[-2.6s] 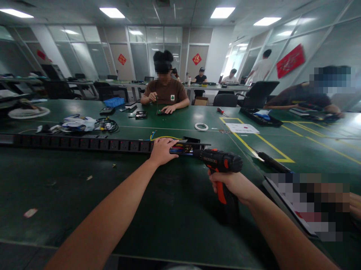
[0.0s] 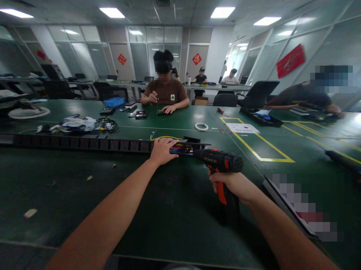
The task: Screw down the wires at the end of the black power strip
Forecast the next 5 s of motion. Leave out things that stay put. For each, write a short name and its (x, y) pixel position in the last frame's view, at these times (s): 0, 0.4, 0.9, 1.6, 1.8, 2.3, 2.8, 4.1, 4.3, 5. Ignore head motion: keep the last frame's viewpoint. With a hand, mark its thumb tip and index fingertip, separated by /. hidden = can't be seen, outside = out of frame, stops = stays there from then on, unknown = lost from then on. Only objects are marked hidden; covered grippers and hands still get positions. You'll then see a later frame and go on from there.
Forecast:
right hand: (210, 178)/(209, 177) (207, 177)/(206, 174) (203, 173)/(211, 180) (206, 175)/(209, 177) (207, 176)/(210, 178) (208, 177)/(209, 178) (208, 178)/(210, 178) (205, 176)/(209, 178) (206, 176)/(209, 178) (208, 178)/(210, 178)

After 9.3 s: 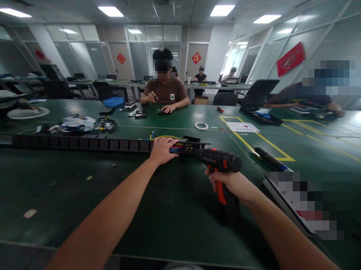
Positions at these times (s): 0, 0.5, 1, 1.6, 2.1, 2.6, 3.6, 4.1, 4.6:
right hand: (210, 178)/(206, 174) (207, 178)/(204, 173) (209, 179)/(209, 179) (209, 179)/(211, 179) (210, 179)/(211, 180) (210, 179)/(211, 180) (209, 178)/(209, 178) stops

